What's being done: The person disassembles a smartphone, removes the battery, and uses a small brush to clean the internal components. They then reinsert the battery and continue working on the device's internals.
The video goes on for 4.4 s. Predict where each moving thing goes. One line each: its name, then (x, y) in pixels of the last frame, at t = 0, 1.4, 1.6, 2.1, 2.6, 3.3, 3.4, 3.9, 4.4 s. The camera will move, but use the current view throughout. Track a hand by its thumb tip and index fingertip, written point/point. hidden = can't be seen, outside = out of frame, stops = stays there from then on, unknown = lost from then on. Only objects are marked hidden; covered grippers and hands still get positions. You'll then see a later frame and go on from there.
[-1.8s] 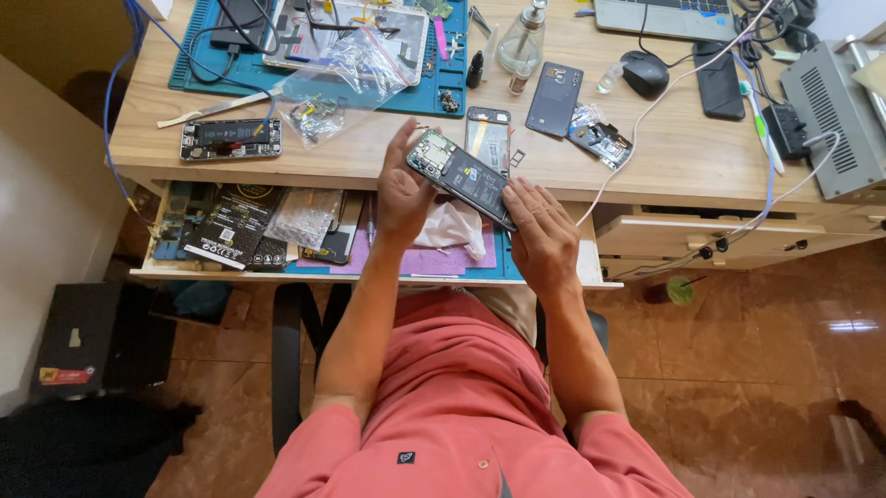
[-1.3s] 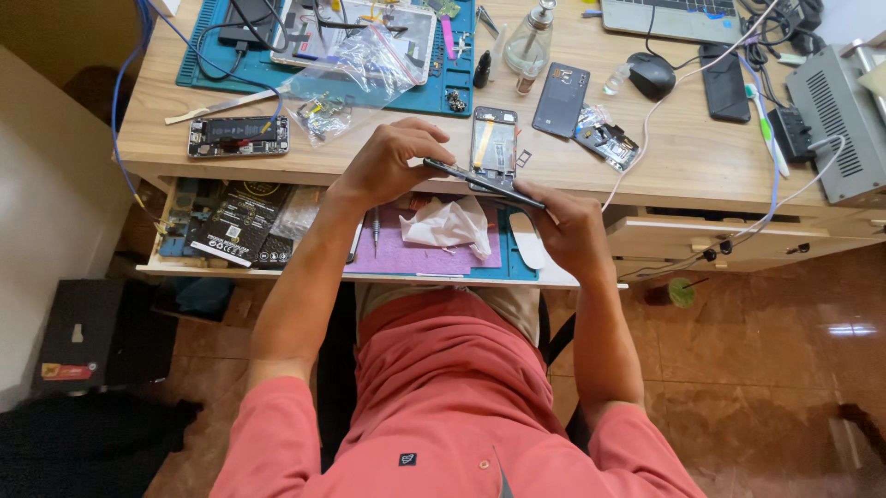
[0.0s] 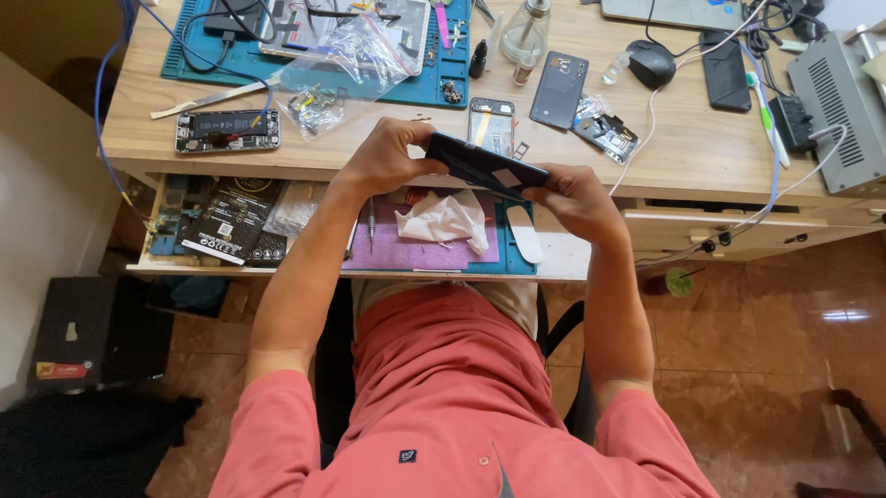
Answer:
left hand: (444, 170)/(449, 156) (447, 173)/(449, 158) (448, 173)/(450, 161) (452, 170)/(455, 160) (452, 170)/(454, 158) (451, 167)/(455, 157) (451, 165)/(453, 157) (456, 162)/(459, 140) (480, 194)/(483, 174)

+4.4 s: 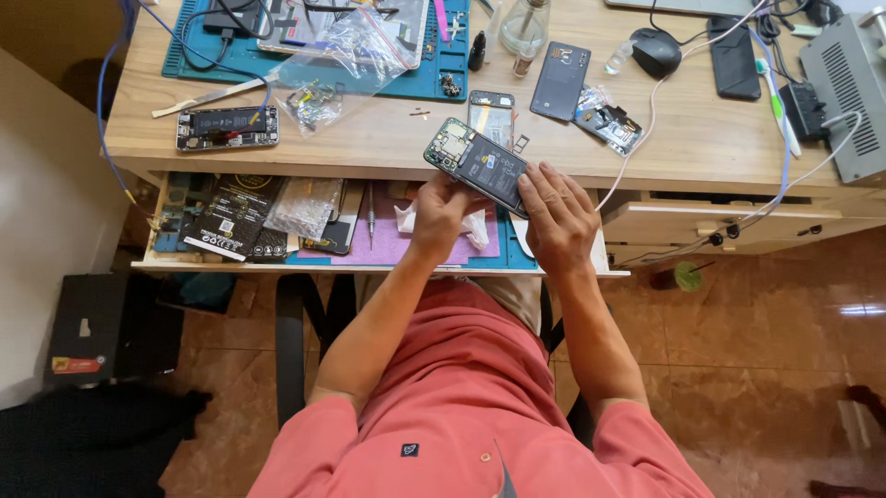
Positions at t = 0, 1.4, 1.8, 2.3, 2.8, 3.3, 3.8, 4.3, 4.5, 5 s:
opened smartphone with exposed battery: (483, 166) (472, 164) (472, 164) (473, 162) (466, 166) (467, 173) (461, 177) (455, 182) stops
white charging cable: (655, 107) (652, 121) (651, 120) (647, 119) (646, 120) (647, 128) stops
left hand: (475, 188)/(477, 168) (482, 183)/(475, 174) (484, 182)/(474, 172) (486, 186)/(477, 172) (484, 188)/(474, 179) (484, 193)/(475, 184) (478, 198)/(469, 189) (473, 200)/(462, 190) stops
right hand: (531, 195)/(513, 179) (512, 215)/(526, 197) (511, 213)/(523, 199) (511, 214)/(520, 202) (505, 214)/(513, 205) (506, 218)/(514, 209) (502, 219)/(509, 209) (497, 221)/(503, 209) stops

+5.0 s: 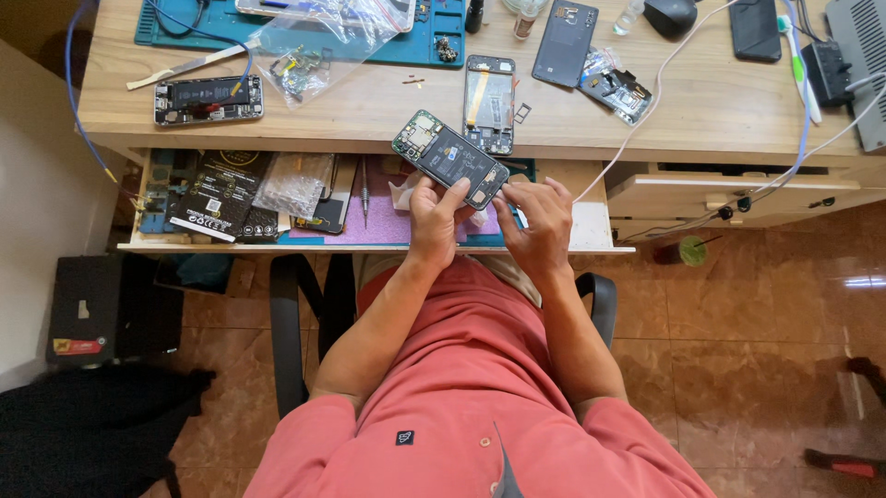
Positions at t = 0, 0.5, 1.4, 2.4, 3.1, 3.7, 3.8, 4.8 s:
opened smartphone with exposed battery: (450, 159) (448, 156) (462, 156) (465, 160) (476, 154) (470, 163) (471, 164) (490, 128)
left hand: (469, 178)/(457, 167) (469, 175)/(457, 165) (481, 183)/(476, 175) (476, 186)/(479, 177) (485, 182)/(495, 167) (477, 186)/(485, 172) (478, 187)/(487, 175) (469, 170)/(478, 129)
right hand: (494, 199)/(501, 187) (493, 199)/(500, 186) (473, 213)/(493, 171) (477, 206)/(488, 172) (490, 195)/(489, 158) (482, 206)/(485, 167) (486, 203)/(487, 166) (545, 152)/(518, 128)

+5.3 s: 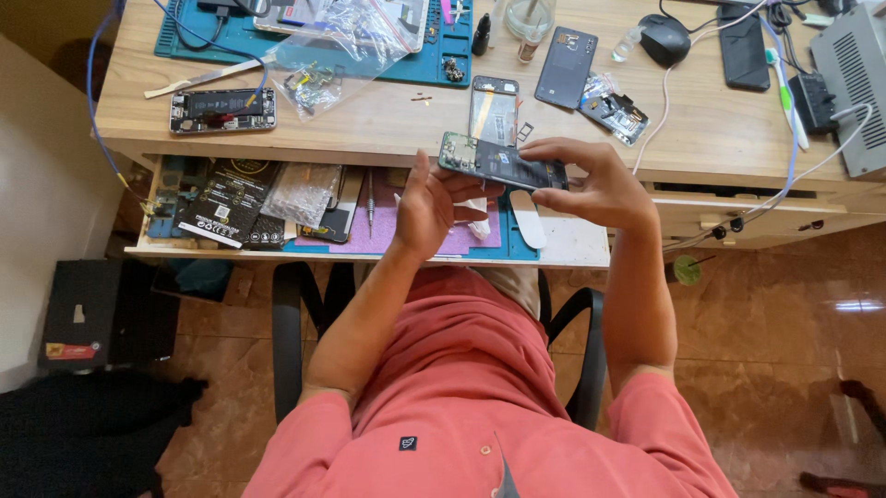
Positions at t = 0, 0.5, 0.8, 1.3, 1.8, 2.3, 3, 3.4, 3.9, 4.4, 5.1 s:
opened smartphone with exposed battery: (501, 163) (491, 200) (492, 200) (481, 179) (481, 186) (489, 191) stops
left hand: (416, 152)/(477, 167) (476, 200)/(473, 184) (483, 223)/(506, 194) (488, 195)/(489, 180) (486, 190)/(486, 185) (480, 213)/(494, 186) (482, 211)/(492, 195) (484, 215)/(492, 195) (485, 217)/(495, 198) (483, 214)/(491, 197) (478, 214)/(488, 196)
right hand: (533, 194)/(520, 153) (528, 224)/(499, 173) (523, 219)/(496, 166) (516, 204)/(514, 191) (502, 220)/(500, 209) (510, 222)/(513, 209) (506, 228)/(510, 213) (509, 218)/(514, 202) (506, 219)/(509, 209) (507, 226)/(518, 207) (502, 221)/(505, 211)

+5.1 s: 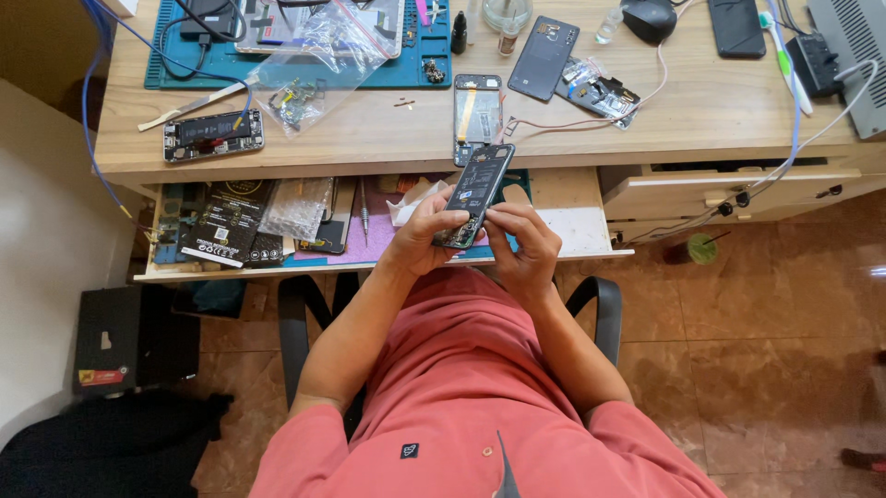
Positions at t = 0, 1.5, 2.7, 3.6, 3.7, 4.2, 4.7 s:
left hand: (465, 214)/(475, 195) (470, 214)/(480, 197) (469, 214)/(478, 195) (489, 206)/(483, 199) (490, 206)/(483, 198) (489, 207)/(482, 200) (496, 215)/(486, 203)
right hand: (487, 221)/(488, 210) (487, 223)/(487, 210) (486, 222)/(487, 213) (490, 223)/(490, 215) (491, 222)/(490, 216) (495, 221)/(496, 209) (508, 215)/(503, 217)

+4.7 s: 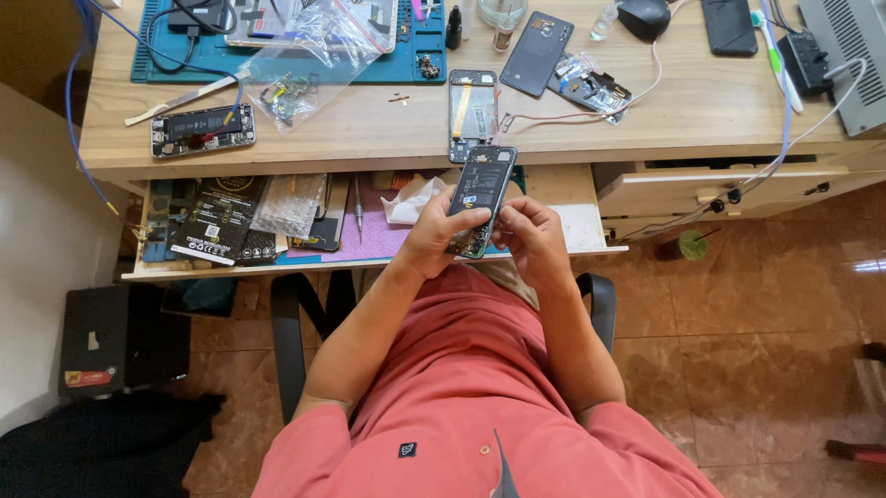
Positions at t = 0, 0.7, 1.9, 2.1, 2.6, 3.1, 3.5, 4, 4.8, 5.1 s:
right hand: (505, 212)/(500, 213) (502, 216)/(498, 218) (496, 222)/(490, 219) (493, 227)/(490, 219) (493, 228)/(492, 220) (507, 208)/(497, 219) (507, 212)/(501, 216) stops

